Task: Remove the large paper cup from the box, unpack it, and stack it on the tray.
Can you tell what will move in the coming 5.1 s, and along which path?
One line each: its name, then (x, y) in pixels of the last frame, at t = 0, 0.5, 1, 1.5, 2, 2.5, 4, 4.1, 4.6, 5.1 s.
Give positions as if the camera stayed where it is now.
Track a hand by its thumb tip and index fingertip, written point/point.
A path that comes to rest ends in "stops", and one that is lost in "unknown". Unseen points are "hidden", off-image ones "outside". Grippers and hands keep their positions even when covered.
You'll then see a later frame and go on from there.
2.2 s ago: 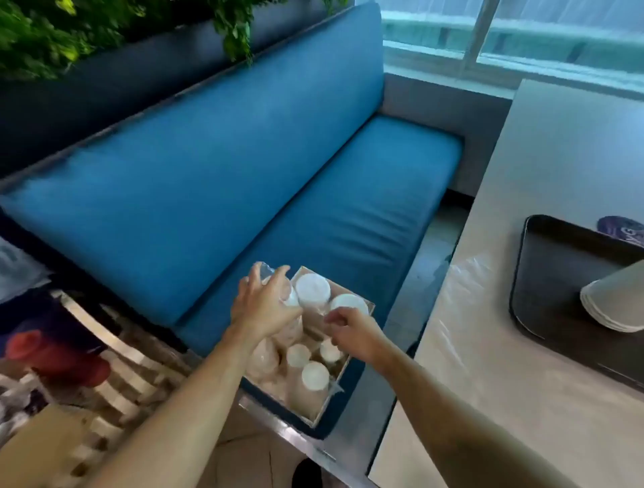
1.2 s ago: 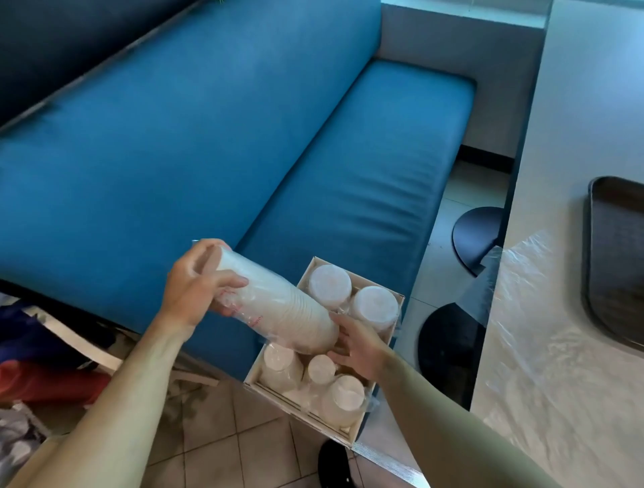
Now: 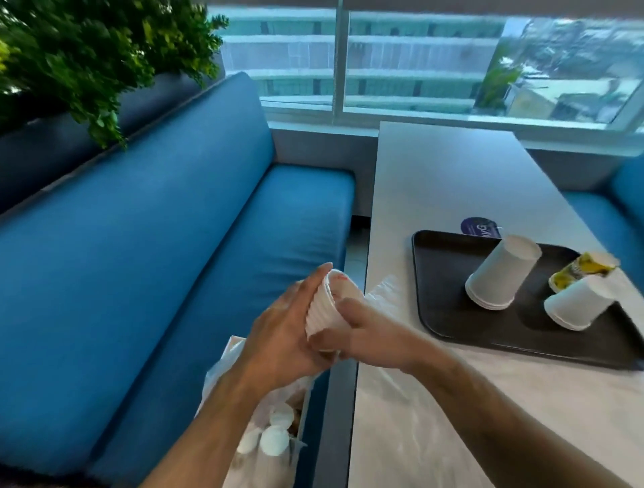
stack of large paper cups in plastic sleeve: (302, 347) (427, 350) (458, 371) (432, 370) (408, 376) (393, 387) (367, 415) (360, 415) (352, 410) (351, 414)
large white paper cup: hidden hidden hidden hidden hidden hidden hidden hidden (380, 293) (397, 294)
left hand: (338, 355)/(329, 262) (458, 377)/(461, 269) (490, 392)/(467, 283) (456, 380)/(443, 272) (439, 385)/(408, 280) (441, 400)/(391, 287) (415, 376)/(367, 291) (409, 374)/(357, 287) (394, 364)/(346, 284) (406, 371)/(354, 287)
right hand: (312, 335)/(305, 320) (417, 275)/(413, 260) (460, 277)/(469, 262) (463, 320)/(439, 314) (490, 282)/(474, 251) (473, 207)/(472, 209) (425, 280)/(411, 276) (438, 296)/(410, 279) (394, 302)/(378, 295) (384, 289)/(403, 294)

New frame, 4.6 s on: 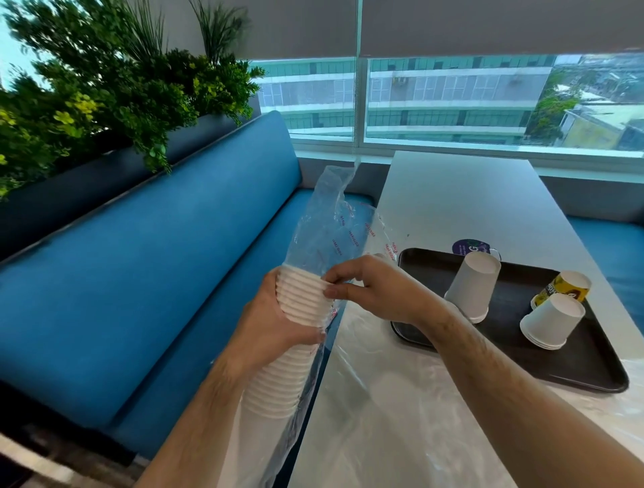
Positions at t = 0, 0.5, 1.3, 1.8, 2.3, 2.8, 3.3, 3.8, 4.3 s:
stack of large paper cups in plastic sleeve: (283, 367) (282, 370) (282, 370) (301, 369) (309, 362) (313, 356) (313, 356) (311, 359) (306, 366)
short stack of large white paper cups: (473, 286) (473, 286) (473, 286) (473, 286) (473, 286) (473, 286) (454, 319) (445, 331) (452, 334)
large white paper cup: (304, 276) (313, 277) (354, 273) (385, 293) (454, 260) (504, 244) (467, 280) (456, 295) (457, 295)
left hand: (323, 338)/(295, 275) (329, 342)/(301, 278) (328, 335)/(300, 275) (346, 332)/(317, 276) (353, 331)/(324, 274) (356, 327)/(327, 272) (357, 328)/(329, 272) (356, 331)/(326, 273) (353, 329)/(321, 270)
right hand: (324, 288)/(317, 284) (313, 276)/(335, 284) (347, 300)/(354, 255) (359, 291)/(380, 259) (435, 270)/(465, 234) (489, 259)/(514, 220) (461, 294)/(472, 251) (451, 310)/(458, 267) (367, 331)/(373, 294)

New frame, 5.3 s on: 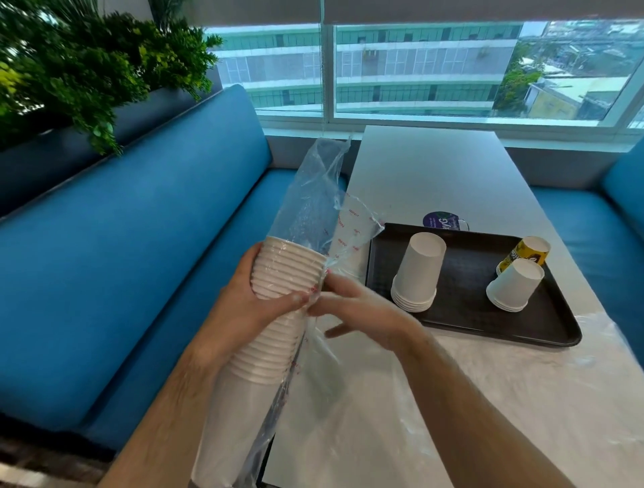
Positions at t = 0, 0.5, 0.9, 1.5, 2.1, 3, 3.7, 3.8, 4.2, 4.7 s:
stack of large paper cups in plastic sleeve: (264, 352) (257, 357) (253, 353) (255, 363) (243, 365) (265, 358) (274, 364) (274, 365) (276, 364) (280, 364)
large white paper cup: hidden (290, 254) (286, 248) (307, 244) (323, 247) (384, 242) (428, 244) (422, 252) (417, 261) (420, 252)
left hand: (312, 301)/(277, 243) (308, 306)/(277, 250) (304, 301)/(275, 247) (312, 308)/(277, 247) (293, 307)/(260, 254) (315, 297)/(279, 248) (319, 302)/(285, 256) (318, 302)/(284, 255) (319, 301)/(281, 253) (324, 301)/(279, 261)
right hand: (305, 307)/(297, 282) (309, 264)/(300, 263) (307, 254)/(299, 259) (308, 234)/(324, 254) (356, 242)/(360, 229) (364, 253)/(389, 225) (412, 260)/(453, 212) (407, 269)/(440, 224) (402, 280)/(432, 234) (338, 267)/(330, 260)

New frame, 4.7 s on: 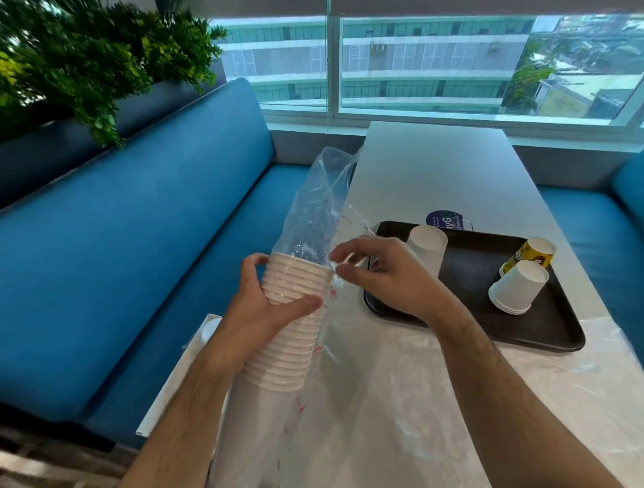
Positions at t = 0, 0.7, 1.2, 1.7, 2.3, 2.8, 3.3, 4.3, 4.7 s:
stack of large paper cups in plastic sleeve: (275, 364) (262, 382) (248, 382) (259, 374) (264, 371) (267, 369) (268, 372) (273, 370) (261, 365)
large white paper cup: hidden (308, 258) (319, 260) (337, 263) (351, 266) (432, 206) (426, 237) (408, 257) (408, 257)
left hand: (321, 301)/(277, 259) (321, 311)/(277, 269) (303, 304)/(259, 262) (310, 297)/(266, 258) (314, 294)/(271, 257) (316, 297)/(273, 261) (317, 298)/(272, 260) (329, 297)/(284, 267) (317, 325)/(287, 267)
right hand: (336, 266)/(328, 260) (310, 257)/(313, 258) (356, 264)/(348, 212) (320, 291)/(340, 236) (331, 282)/(356, 240) (413, 229)/(452, 175) (418, 255)/(445, 194) (315, 287)/(306, 284) (307, 275)/(299, 277)

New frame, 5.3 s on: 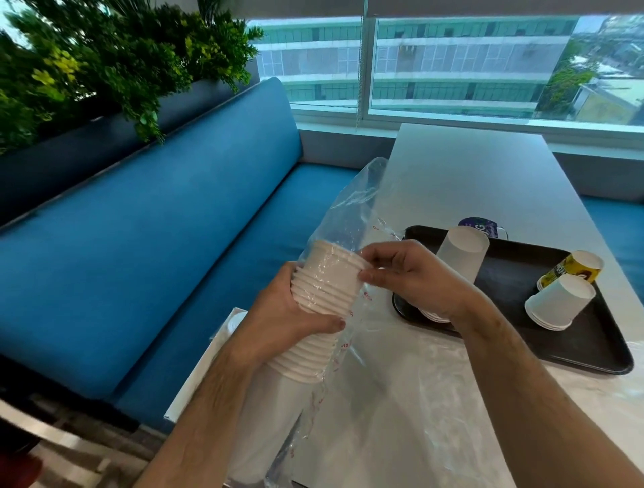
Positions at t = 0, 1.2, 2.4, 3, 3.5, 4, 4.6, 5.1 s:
stack of large paper cups in plastic sleeve: (289, 372) (292, 365) (313, 366) (315, 364) (325, 354) (336, 348) (325, 354) (314, 356)
large white paper cup: (333, 267) (379, 267) (497, 222) (467, 261) (489, 259) stops
large white paper cup: hidden hidden hidden hidden hidden (354, 255) (367, 261) (358, 262)
left hand: (348, 328)/(315, 271) (345, 315)/(311, 265) (363, 317)/(325, 267) (365, 313)/(327, 265) (374, 299)/(326, 255) (385, 296)/(329, 249) (379, 321)/(340, 252) (376, 329)/(334, 254)
right hand: (358, 273)/(347, 269) (355, 296)/(364, 247) (461, 244)/(505, 192) (447, 279)/(465, 229) (451, 242)/(446, 222) (370, 271)/(363, 263) (352, 271)/(353, 276) (350, 256)/(354, 268)

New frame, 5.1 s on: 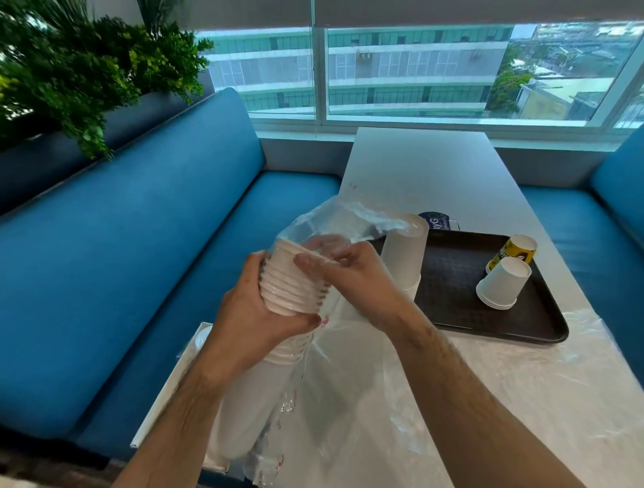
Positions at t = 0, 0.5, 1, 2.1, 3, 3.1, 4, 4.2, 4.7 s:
stack of large paper cups in plastic sleeve: (269, 357) (256, 359) (273, 356) (259, 347) (270, 348) (271, 349) (282, 357) (280, 361) (282, 369)
large white paper cup: (300, 262) (325, 237) (334, 251) (396, 229) (412, 221) (404, 234) (404, 245) stops
large white paper cup: hidden hidden hidden hidden hidden hidden (287, 261) (291, 267) (302, 262)
left hand: (327, 324)/(284, 257) (302, 306)/(258, 260) (309, 302)/(267, 251) (281, 288)/(247, 254) (304, 296)/(261, 256) (299, 294)/(260, 256) (325, 304)/(279, 262) (323, 307)/(282, 266) (329, 311)/(291, 271)
right hand: (298, 257)/(304, 268) (358, 235)/(373, 187) (316, 276)/(337, 237) (380, 234)/(389, 213) (385, 230)/(434, 199) (379, 243)/(426, 213) (307, 270)/(302, 258) (297, 273)/(311, 287) (295, 282)/(311, 264)

